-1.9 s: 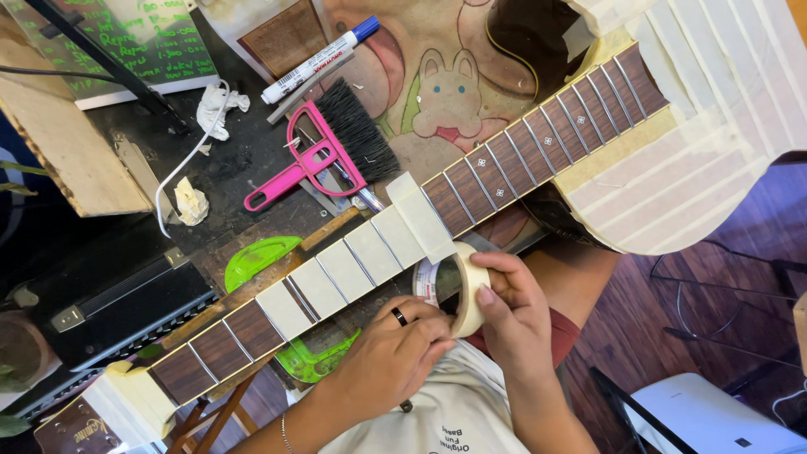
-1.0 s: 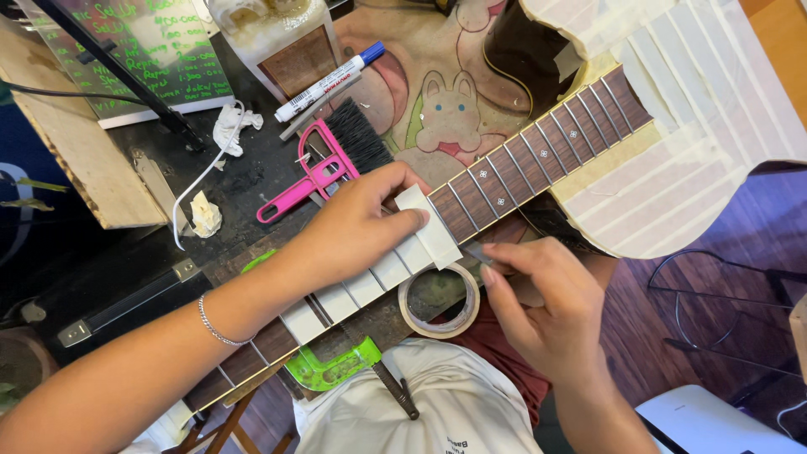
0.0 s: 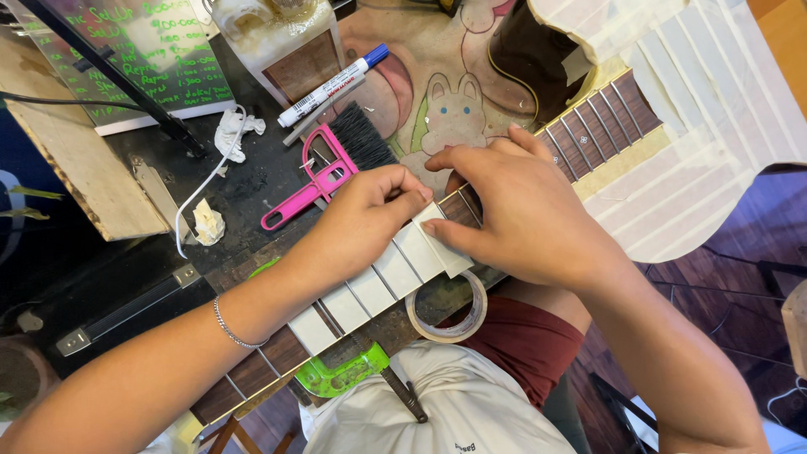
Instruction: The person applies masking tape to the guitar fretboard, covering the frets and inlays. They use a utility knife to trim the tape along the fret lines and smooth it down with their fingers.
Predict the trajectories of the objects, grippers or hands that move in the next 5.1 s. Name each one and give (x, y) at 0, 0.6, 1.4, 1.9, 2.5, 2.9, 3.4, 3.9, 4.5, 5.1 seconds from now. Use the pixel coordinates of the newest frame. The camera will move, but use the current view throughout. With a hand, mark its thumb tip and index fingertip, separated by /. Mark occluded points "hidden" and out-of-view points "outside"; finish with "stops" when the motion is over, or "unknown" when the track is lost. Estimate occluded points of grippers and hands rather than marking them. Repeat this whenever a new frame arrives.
left hand: (429, 194)/(425, 208) (431, 189)/(423, 211) (433, 187)/(422, 211) (432, 190)/(430, 208) (434, 194)/(425, 211) (433, 191)/(439, 195) (426, 201)/(432, 200) (423, 204)/(435, 189) (430, 192)/(430, 199) (448, 234)/(437, 210)
right hand: (427, 230)/(431, 168) (429, 223)/(414, 180) (430, 220)/(424, 186) (467, 271)/(431, 179) (452, 269)/(424, 182) (443, 252)/(420, 176) (447, 253)/(407, 161) (449, 255)/(406, 169) (446, 241)/(406, 166) (516, 294)/(509, 254)

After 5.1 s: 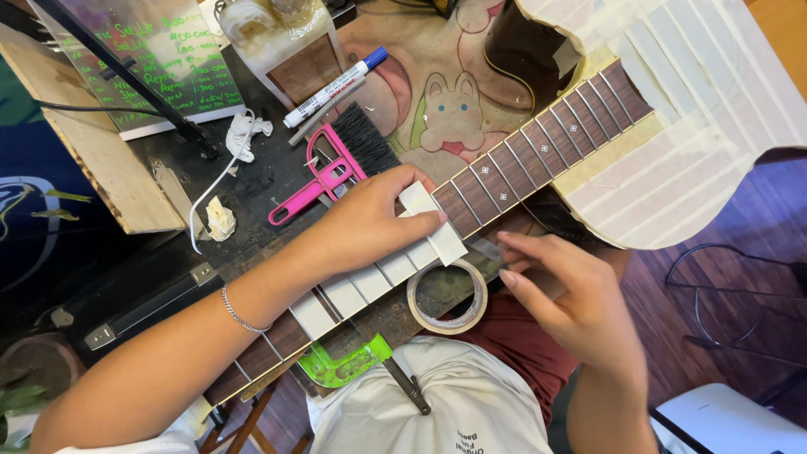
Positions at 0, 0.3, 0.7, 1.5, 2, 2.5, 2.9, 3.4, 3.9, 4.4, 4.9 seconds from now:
utility knife blade: (487, 250) (487, 250) hidden hidden hidden hidden hidden hidden (462, 243) (434, 219) (430, 218)
left hand: (440, 221)/(431, 199) (443, 233)/(425, 178) (445, 219)/(434, 179) (440, 220)/(427, 210) (453, 244)/(438, 242) (443, 257)/(443, 247) (453, 260)/(458, 250) (417, 194)/(419, 169) (413, 190)/(416, 164) stops
right hand: (506, 277)/(499, 238) (486, 250)/(499, 233) (454, 255)/(454, 264) (461, 249)/(459, 265) (464, 250)/(457, 263) (480, 248)/(455, 266) (486, 248)/(491, 233) (490, 258)/(497, 259) (474, 270)/(478, 230) (454, 236)/(447, 207) (452, 234)/(441, 204)

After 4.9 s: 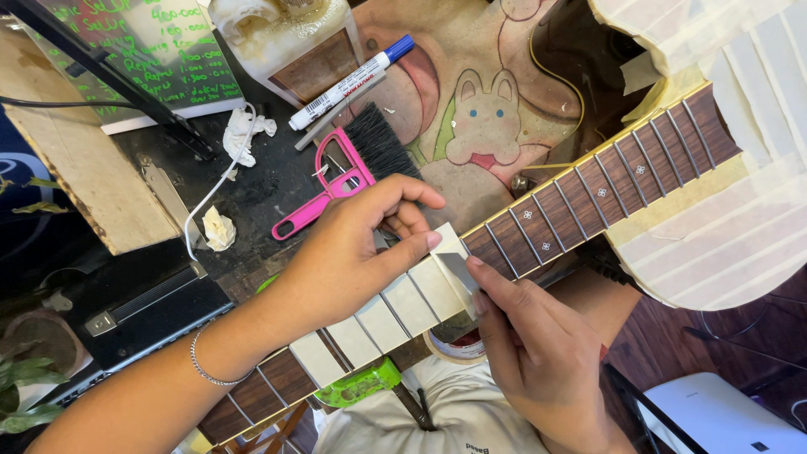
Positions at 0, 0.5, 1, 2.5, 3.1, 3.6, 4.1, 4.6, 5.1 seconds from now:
utility knife blade: (458, 270) (455, 272) (469, 291) (490, 336) (513, 337) (505, 328) (508, 329) (538, 324) (531, 274)
thin masking tape offcut: hidden hidden hidden hidden hidden (442, 268) (410, 227) (330, 152) (435, 207)
left hand: (436, 236)/(441, 207) (436, 236)/(441, 207) (435, 235)/(440, 206) (464, 326)/(462, 304) (462, 295)/(457, 294) (429, 239)/(429, 239) (386, 191)/(386, 195) (331, 164)/(332, 147) (420, 241)/(439, 232)
right hand: (484, 298)/(474, 261) (485, 303)/(471, 264) (504, 324)/(484, 289) (515, 357)/(500, 324) (534, 349)/(523, 317) (522, 342)/(512, 311) (527, 344)/(517, 313) (555, 342)/(548, 310) (533, 276)/(537, 254)

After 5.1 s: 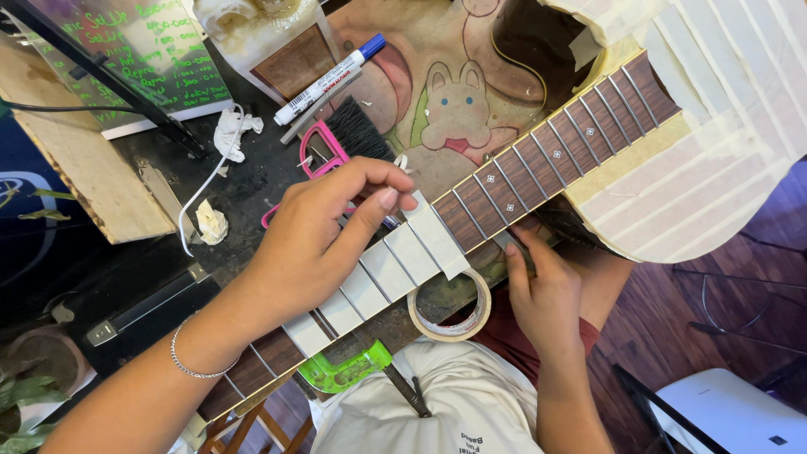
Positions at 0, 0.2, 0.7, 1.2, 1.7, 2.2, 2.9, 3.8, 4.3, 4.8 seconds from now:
thin masking tape offcut: (402, 164) (403, 170) (408, 183) (413, 182) (415, 179) (416, 179) (419, 180) (449, 174) (437, 167) (420, 172)
left hand: (389, 194)/(408, 189) (402, 205)/(416, 195) (408, 206)/(409, 208) (411, 208)/(417, 206) (412, 207)/(416, 203) (413, 208)/(419, 203) (431, 249)/(429, 198) (457, 260)/(461, 184) (450, 268)/(452, 176) (436, 233)/(433, 171)
right hand: (513, 250)/(516, 229) (509, 252)/(529, 223) (521, 277)/(549, 233) (465, 277)/(459, 273) (453, 271)/(455, 281) (457, 267)/(455, 278) (455, 253)/(457, 263) (496, 275)/(491, 288) (513, 288)/(505, 297) (499, 285)/(491, 292)

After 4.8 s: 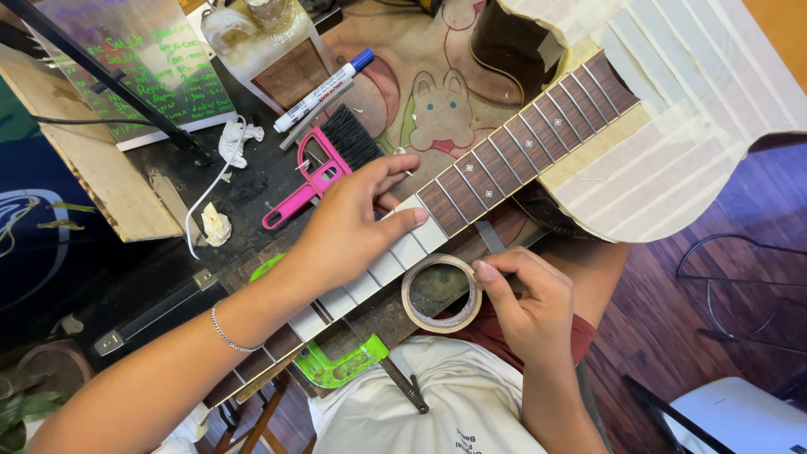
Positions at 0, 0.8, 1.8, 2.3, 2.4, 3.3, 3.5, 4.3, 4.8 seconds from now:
roll of masking tape: (441, 294) (441, 294) (441, 294) (441, 294) (441, 294) (441, 294) (439, 293) (475, 329) (479, 313)
thin masking tape offcut: (405, 164) (398, 148) (387, 144) (378, 146) (379, 149) (380, 160) (380, 162) hidden hidden
left hand: (422, 219)/(417, 163) (398, 167)/(409, 156) (377, 150)/(389, 167) (368, 151)/(378, 128) (375, 156)/(378, 134) (374, 166)/(394, 160) (377, 171)/(381, 142) (222, 124)/(236, 147) (234, 228)/(244, 182)
right hand: (481, 262)/(474, 271) (465, 263)/(462, 270) (474, 259)/(476, 257) (402, 230)/(393, 205) (416, 226)/(402, 204) (478, 284)/(475, 270) (467, 291)/(472, 265) (495, 315)/(501, 296) (501, 310)/(513, 279)

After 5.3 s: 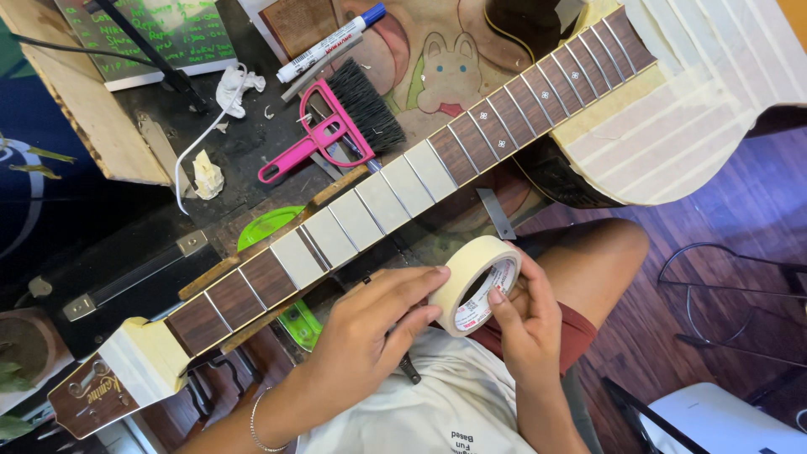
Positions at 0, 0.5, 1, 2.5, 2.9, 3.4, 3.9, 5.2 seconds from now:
roll of masking tape: (477, 286) (472, 288) (454, 285) (466, 265) (499, 234) stops
left hand: (433, 311)/(445, 275) (423, 292)/(432, 285) (413, 296)/(420, 289) (437, 257)/(441, 283) (439, 112)/(433, 120) (432, 112)/(430, 125) (437, 111)/(434, 128) (440, 110)/(433, 123)
right hand: (494, 292)/(508, 250) (489, 297)/(504, 256) (464, 317)/(497, 251) (455, 349)/(472, 337) (471, 287)/(505, 274) (484, 268)/(503, 255) (488, 276)/(506, 260) (495, 270)/(501, 257)

